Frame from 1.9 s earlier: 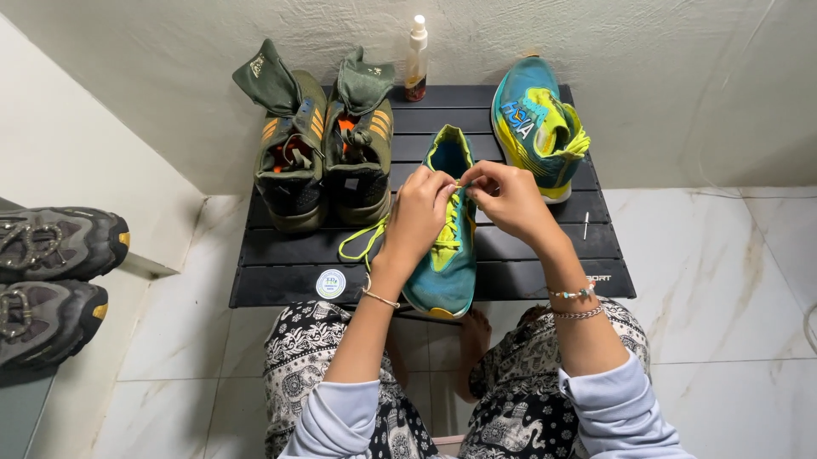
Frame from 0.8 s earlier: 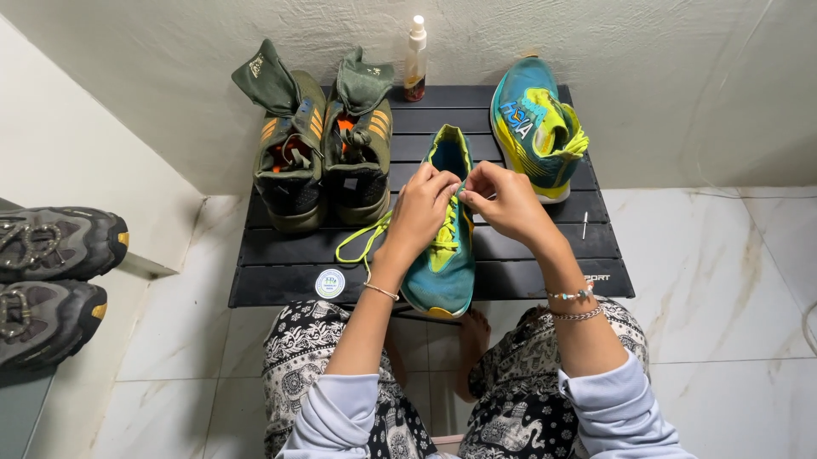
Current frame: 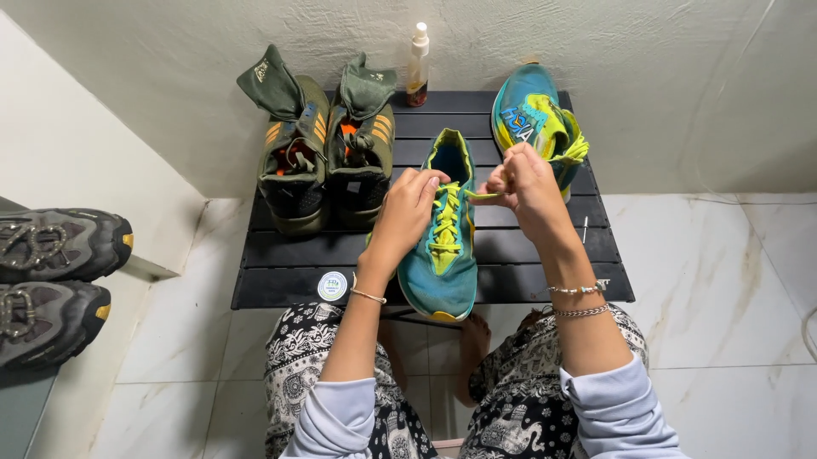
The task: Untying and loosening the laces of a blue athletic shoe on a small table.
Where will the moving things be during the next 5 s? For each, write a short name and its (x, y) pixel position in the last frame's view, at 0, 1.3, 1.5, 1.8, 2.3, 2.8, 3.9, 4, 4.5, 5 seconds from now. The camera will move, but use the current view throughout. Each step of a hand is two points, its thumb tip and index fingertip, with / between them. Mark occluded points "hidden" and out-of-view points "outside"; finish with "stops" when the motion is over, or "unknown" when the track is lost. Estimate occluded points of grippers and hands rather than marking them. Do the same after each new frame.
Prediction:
left hand: (435, 178)/(448, 178) (412, 160)/(443, 173) (412, 160)/(444, 174) (417, 162)/(443, 173) (437, 192)/(433, 191) (446, 195)/(445, 193) (450, 199)/(449, 188) (450, 198)/(452, 186) (447, 198)/(452, 195) (449, 199)/(455, 197)
right hand: (504, 159)/(505, 161) (483, 174)/(480, 184) (514, 149)/(510, 163) (472, 181)/(476, 177) (475, 196)/(477, 201) (476, 190)/(478, 200) (473, 190)/(477, 194) (473, 179)/(475, 197) (468, 189)/(470, 188) (473, 190)/(475, 188)

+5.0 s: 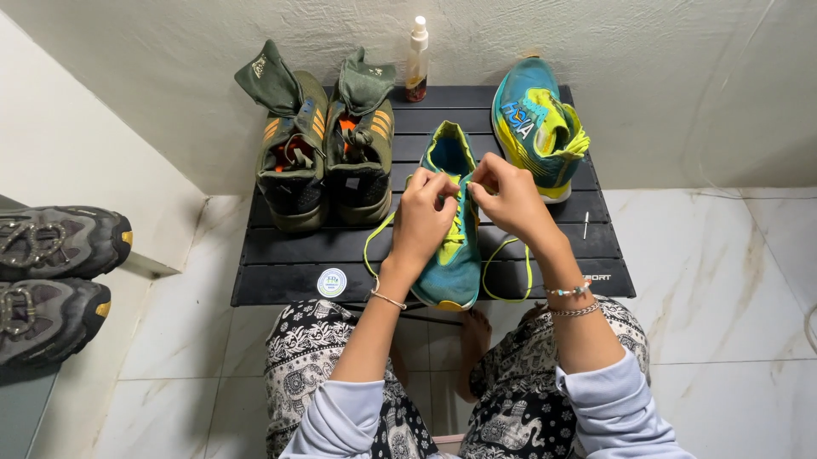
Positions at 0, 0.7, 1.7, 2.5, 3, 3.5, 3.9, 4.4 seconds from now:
neon yellow shoelace: (456, 212) (448, 208) (445, 208) (448, 208) (447, 205) (439, 196) (436, 198) (445, 206)
left hand: (449, 196)/(455, 193) (437, 184)/(434, 180) (434, 184)/(432, 184) (445, 196)/(448, 175) (447, 174)/(454, 168) (366, 147)/(380, 137) (360, 147)/(377, 139) (448, 173)/(457, 169)
right hand: (472, 186)/(475, 184) (472, 187)/(465, 182) (461, 180)/(460, 179) (446, 191)/(444, 190) (450, 184)/(443, 166) (473, 176)/(470, 173) (465, 181)/(455, 171) (450, 189)/(439, 175)

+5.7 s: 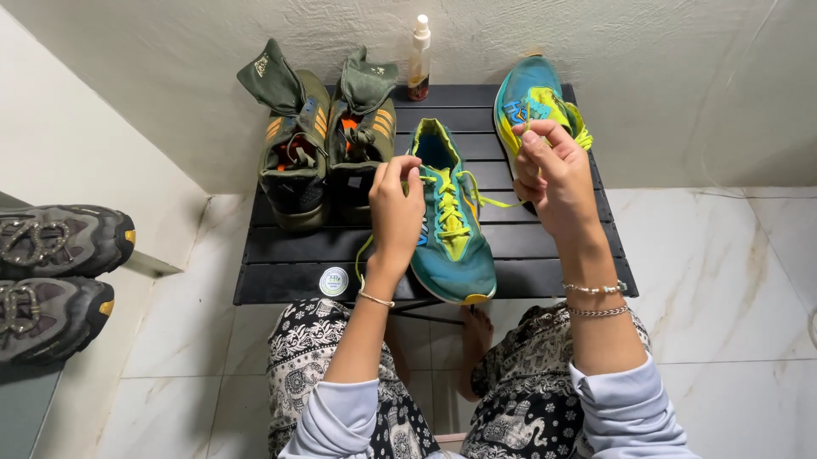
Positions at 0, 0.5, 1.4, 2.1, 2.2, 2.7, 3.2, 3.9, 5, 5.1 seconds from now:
left hand: (412, 170)/(418, 163) (444, 172)/(422, 182) (426, 184)/(428, 191) (427, 181)/(432, 188) (428, 182)/(433, 189) (410, 172)/(421, 182) (420, 183)/(422, 187) (367, 149)/(370, 152) (422, 185)/(422, 183) (420, 181)/(421, 183)
right hand: (526, 135)/(517, 129) (463, 174)/(460, 166) (445, 178)/(441, 177) (446, 175)/(445, 175) (446, 177)/(443, 172) (440, 177)/(438, 176) (434, 179)/(430, 173) (455, 158)/(452, 179) (461, 159)/(464, 180) (461, 160)/(465, 180)

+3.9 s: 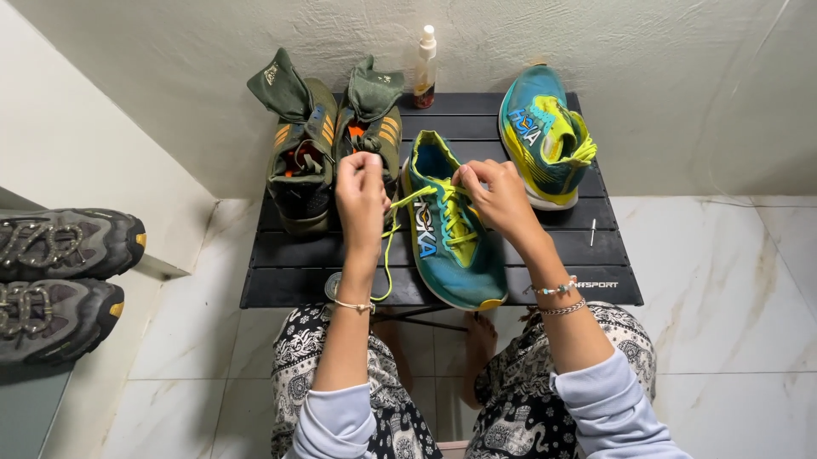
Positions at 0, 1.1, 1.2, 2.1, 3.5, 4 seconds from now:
left hand: (373, 157)/(376, 160) (426, 192)/(427, 191) (424, 188)/(425, 190) (436, 192)/(434, 189) (399, 183)/(406, 176) (446, 189)/(437, 194)
right hand: (460, 167)/(456, 187) (465, 167)/(468, 188) (465, 168)/(469, 188) (486, 185)/(472, 176) (470, 185)/(459, 184) (485, 174)/(459, 168)

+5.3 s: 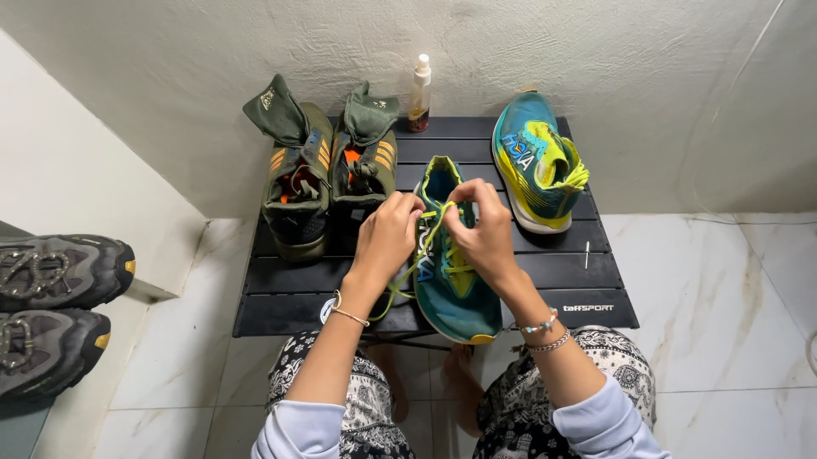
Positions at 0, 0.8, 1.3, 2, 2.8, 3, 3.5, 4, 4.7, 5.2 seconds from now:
neon yellow shoelace: (442, 233) (466, 229) (463, 238) (459, 237) (457, 230) (458, 232) (456, 227) (456, 230) (417, 234) (441, 233)
left hand: (421, 213)/(421, 212) (463, 218)/(462, 213) (462, 216)/(458, 221) (454, 211)/(452, 223) (441, 205)/(443, 214) (458, 215)/(455, 213) (432, 201)/(438, 206) (411, 211)/(417, 179) (394, 179)/(409, 184) (408, 180)/(421, 183)
right hand: (451, 206)/(454, 203) (589, 159)/(574, 144) (498, 183)/(495, 164) (464, 219)/(456, 215) (479, 213)/(475, 215) (473, 218)/(467, 215) (490, 209)/(479, 200) (485, 184)/(478, 172) (418, 253)/(417, 258) (474, 218)/(443, 202)

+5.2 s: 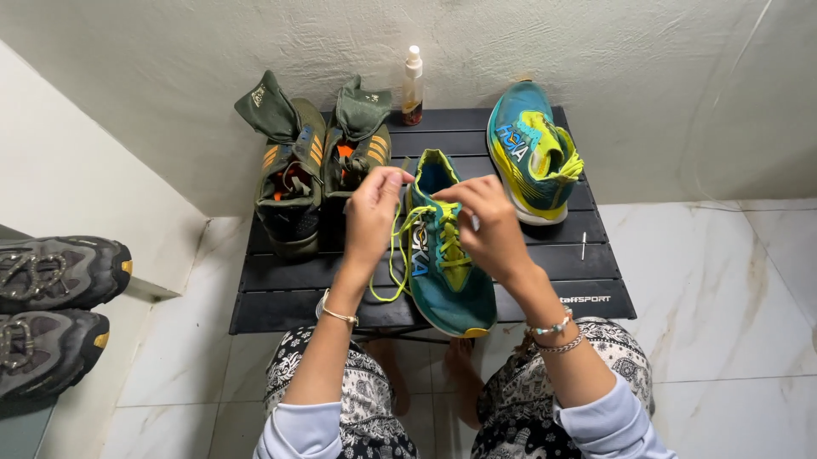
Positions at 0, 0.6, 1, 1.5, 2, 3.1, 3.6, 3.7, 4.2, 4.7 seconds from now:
neon yellow shoelace: (433, 227) (451, 231) (451, 234) (452, 232) (450, 230) stops
left hand: (397, 174)/(411, 177) (443, 199)/(442, 204) (439, 202)/(437, 207) (441, 202)/(437, 207) (443, 199)/(447, 201) (412, 199)/(434, 191) (413, 210)/(433, 204) (421, 207)/(432, 207) (407, 218)/(421, 222) (411, 215)/(422, 220)
right hand: (466, 211)/(434, 196) (469, 207)/(458, 196) (469, 209)/(457, 196) (469, 209)/(457, 195) (468, 209)/(456, 195) (512, 167)/(513, 166) (497, 181)/(505, 175) (484, 204)/(489, 201) (488, 217)/(483, 216) (487, 206)/(493, 219)

